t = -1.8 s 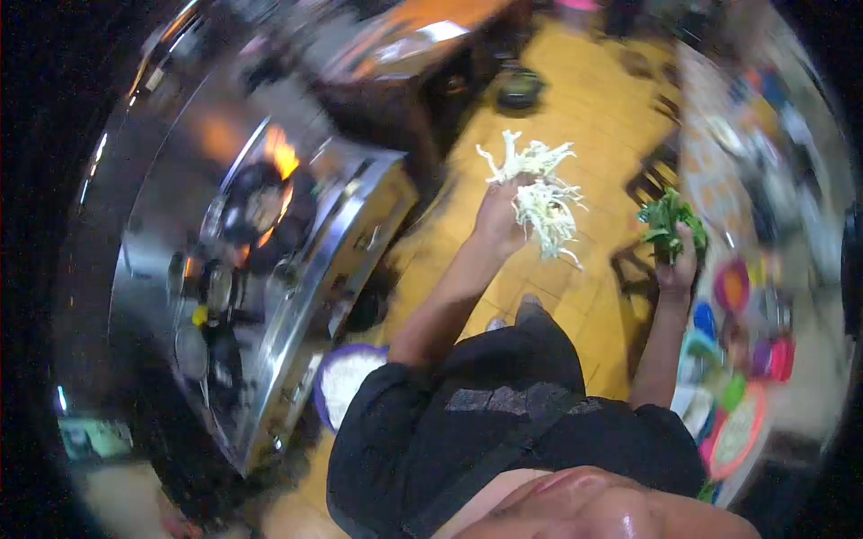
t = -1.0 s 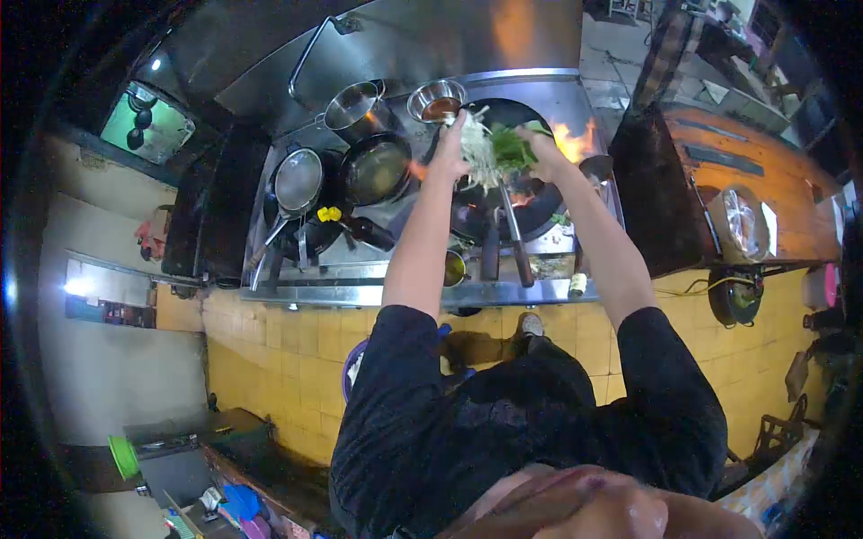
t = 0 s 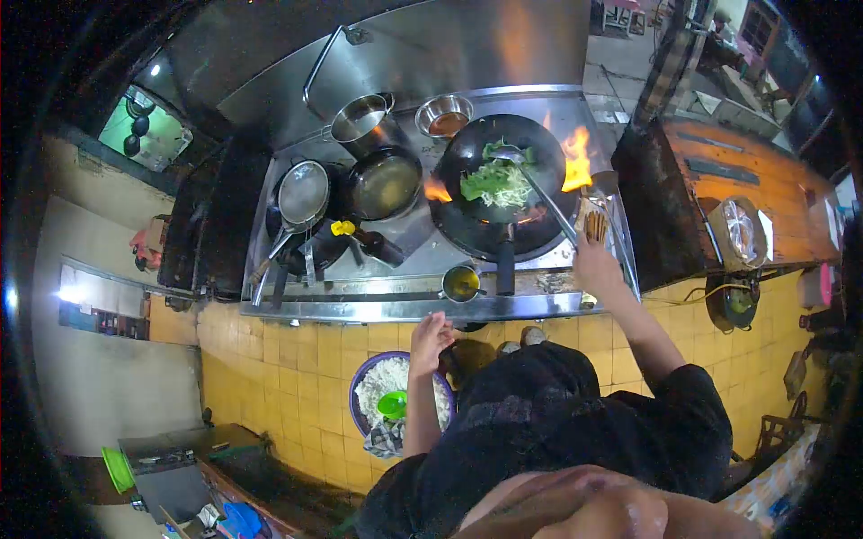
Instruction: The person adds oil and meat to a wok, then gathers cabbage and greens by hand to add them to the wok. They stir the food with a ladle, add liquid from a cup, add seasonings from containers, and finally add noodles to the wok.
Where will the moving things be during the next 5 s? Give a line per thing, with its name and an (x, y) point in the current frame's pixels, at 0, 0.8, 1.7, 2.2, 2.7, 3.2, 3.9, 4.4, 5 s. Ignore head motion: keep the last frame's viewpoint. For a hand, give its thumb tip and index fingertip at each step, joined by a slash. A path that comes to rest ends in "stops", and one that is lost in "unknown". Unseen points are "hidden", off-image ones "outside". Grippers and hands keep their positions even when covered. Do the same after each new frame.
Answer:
small handful of leafy greens: hidden hidden hidden outside outside outside (496, 191) (496, 191) hidden
long metal ladle: (543, 197) (536, 216) hidden hidden hidden hidden (538, 235) (557, 202) (544, 210)
left hand: (442, 313)/(445, 312) (538, 369)/(540, 363) (575, 538)/(572, 535) outside (548, 493)/(547, 485) (521, 442)/(519, 435) (443, 420)/(446, 418) (475, 336)/(474, 333) (517, 275)/(500, 275)
right hand: (583, 252)/(584, 234) (539, 243)/(537, 249) outside outside outside outside (536, 223)/(548, 204) (598, 233)/(595, 212) (569, 243)/(572, 234)

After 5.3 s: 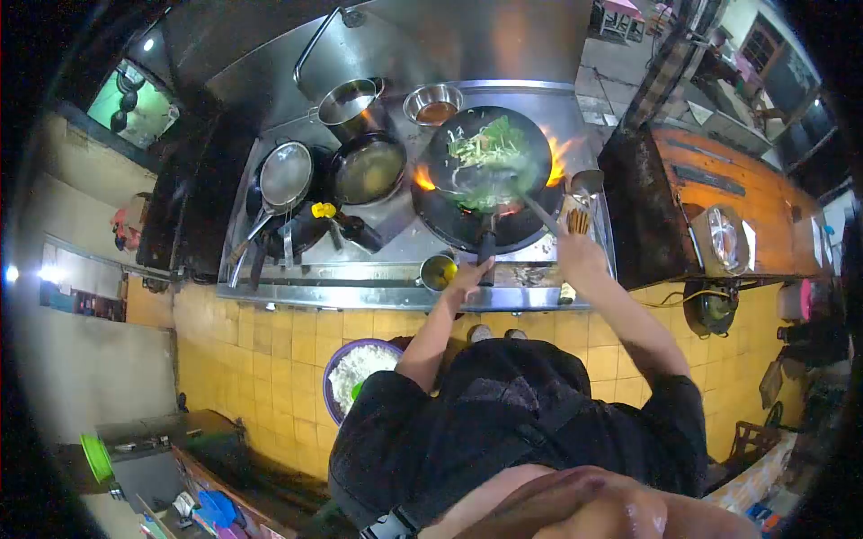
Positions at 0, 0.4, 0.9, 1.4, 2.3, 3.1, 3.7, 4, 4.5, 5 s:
long metal ladle: (534, 206) (538, 222) (530, 231) (528, 231) (537, 231) (535, 213) (529, 227) (539, 232) (550, 226) (536, 205)
large black wok: (488, 158) (487, 170) (489, 197) (489, 182) (492, 188) (490, 157) (488, 181) (490, 186) (493, 183) (487, 162)
left hand: (491, 257)/(474, 256) (520, 245)/(518, 251) (534, 282)/(536, 289) (511, 278)/(510, 283) (522, 280)/(525, 292) (504, 249)/(499, 250) (513, 254)/(513, 261) (515, 249)/(515, 258) (512, 259)/(512, 267) (505, 246)/(502, 250)
right hand: (564, 243)/(564, 230) (595, 258)/(587, 240) (590, 283)/(582, 260) (588, 281)/(579, 261) (600, 282)/(589, 257) (563, 255)/(564, 240) (592, 273)/(580, 257) (593, 274)/(587, 257) (597, 274)/(593, 251) (574, 254)/(567, 236)

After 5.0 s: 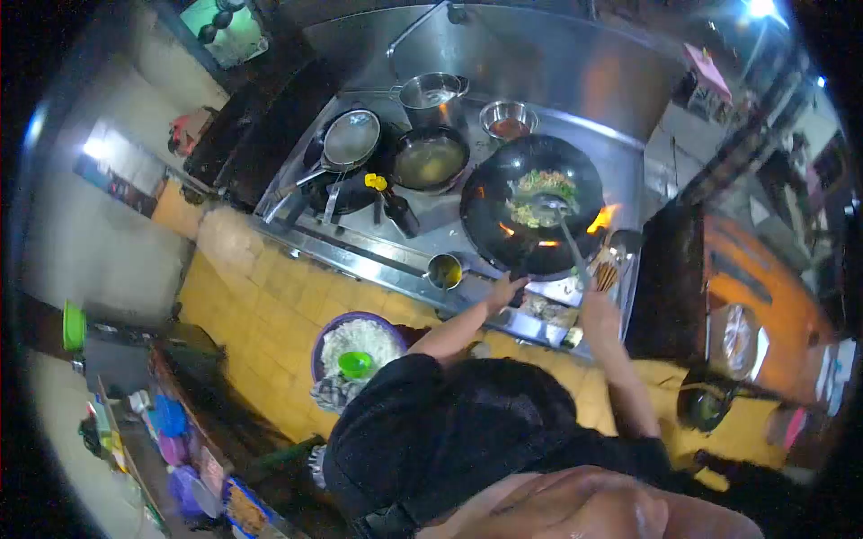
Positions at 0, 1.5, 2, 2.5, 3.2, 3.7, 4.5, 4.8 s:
long metal ladle: (570, 244) (417, 97) (416, 101) (531, 167) (434, 121) (413, 103) (543, 216) (496, 162)
left hand: (529, 273)/(526, 276) (422, 335)/(422, 338) (408, 325)/(407, 333) (440, 320)/(437, 320) (425, 326)/(423, 327) (404, 334)/(407, 338) (446, 328)/(442, 325) (432, 326)/(432, 327)
right hand: (590, 302)/(590, 282) (416, 120)/(421, 124) (431, 105)/(434, 110) (566, 195)/(558, 200) (449, 170)/(457, 154) (420, 101)/(421, 101) (550, 271)/(551, 255) (513, 237)/(518, 205)

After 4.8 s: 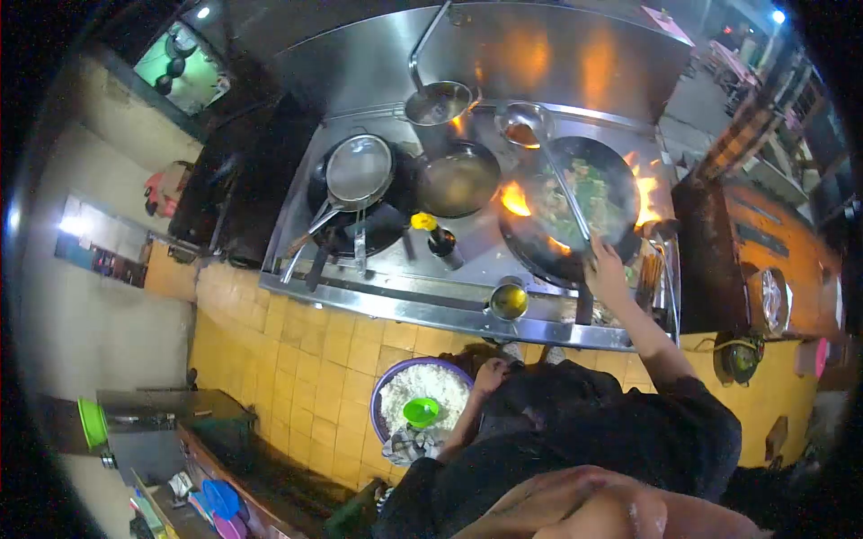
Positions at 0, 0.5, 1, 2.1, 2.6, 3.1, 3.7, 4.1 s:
long metal ladle: (561, 182) (441, 122) (525, 118) (506, 138) (462, 121) (606, 164) (651, 242) (660, 243)
small metal cup: (508, 300) (508, 300) (508, 300) (508, 300) (508, 300) (508, 300) (510, 297) (510, 277)
left hand: (505, 360)/(503, 360) (484, 375)/(486, 375) (484, 353)/(483, 358) (501, 359)/(497, 362) (478, 375)/(476, 377) (523, 323)/(490, 294) (500, 297)/(496, 290) (498, 270)/(493, 261)
right hand: (591, 260)/(593, 226) (448, 132)/(451, 131) (574, 132)/(564, 136) (531, 202)/(536, 178) (475, 123)/(477, 125) (655, 198)/(645, 205) (663, 306)/(663, 288) (678, 312)/(674, 291)

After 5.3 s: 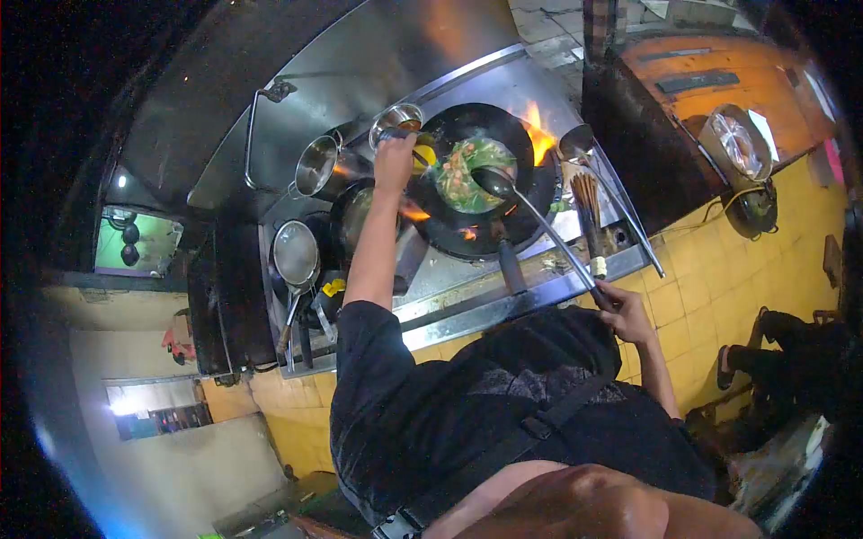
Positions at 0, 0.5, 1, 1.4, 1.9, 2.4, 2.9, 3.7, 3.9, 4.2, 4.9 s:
long metal ladle: (545, 226) (523, 211) (516, 214) (511, 211) (501, 203) (501, 171) (527, 165) (529, 175) (556, 193) (604, 230) (686, 475)
large black wok: (472, 166) (472, 166) (472, 166) (472, 166) (472, 166) (472, 166) (468, 168) (472, 168) (486, 172) (518, 205) hidden
small metal cup: (422, 155) (417, 161) (409, 168) (425, 260) (437, 302) (436, 308) (436, 308) (436, 308) (436, 308) (436, 308) hidden
left hand: (408, 144)/(413, 137) (403, 157)/(406, 141) (395, 171)/(386, 161) (412, 265)/(406, 260) (424, 307)/(418, 302) (416, 331)/(400, 332) (513, 277)/(506, 278) (530, 270)/(525, 272) (535, 289)/(516, 284) (589, 299)/(590, 297) (651, 480)/(647, 477)
right hand: (603, 311)/(600, 281) (560, 277)/(558, 253) (549, 261)/(548, 239) (549, 260)/(550, 235) (546, 238)/(548, 221) (560, 224)/(553, 200) (588, 228)/(579, 205) (590, 221)/(579, 199) (588, 241)/(583, 217) (605, 314)/(620, 287) (643, 524)/(653, 524)

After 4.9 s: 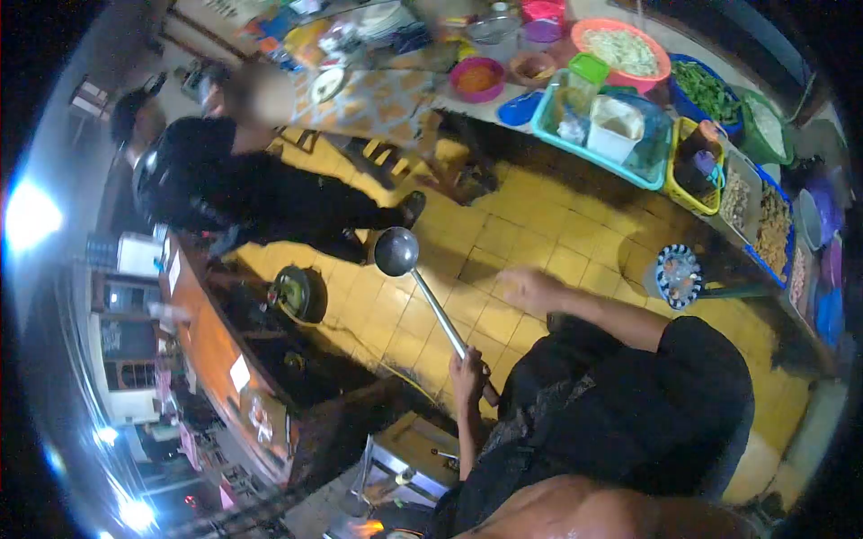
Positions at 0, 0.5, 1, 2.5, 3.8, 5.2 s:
long metal ladle: (436, 307) (477, 187) (479, 122) (547, 116) (547, 109) (551, 106)
left hand: (472, 344)/(474, 351) (502, 241)/(500, 248) (488, 174)/(485, 176) (542, 163)/(533, 164) (530, 153)/(520, 155) (543, 154)/(533, 158)
right hand: (510, 290)/(504, 265) (623, 121)/(622, 119) (619, 125)/(620, 123) (647, 109)/(644, 110) (642, 113)/(639, 116) (642, 117)/(640, 118)

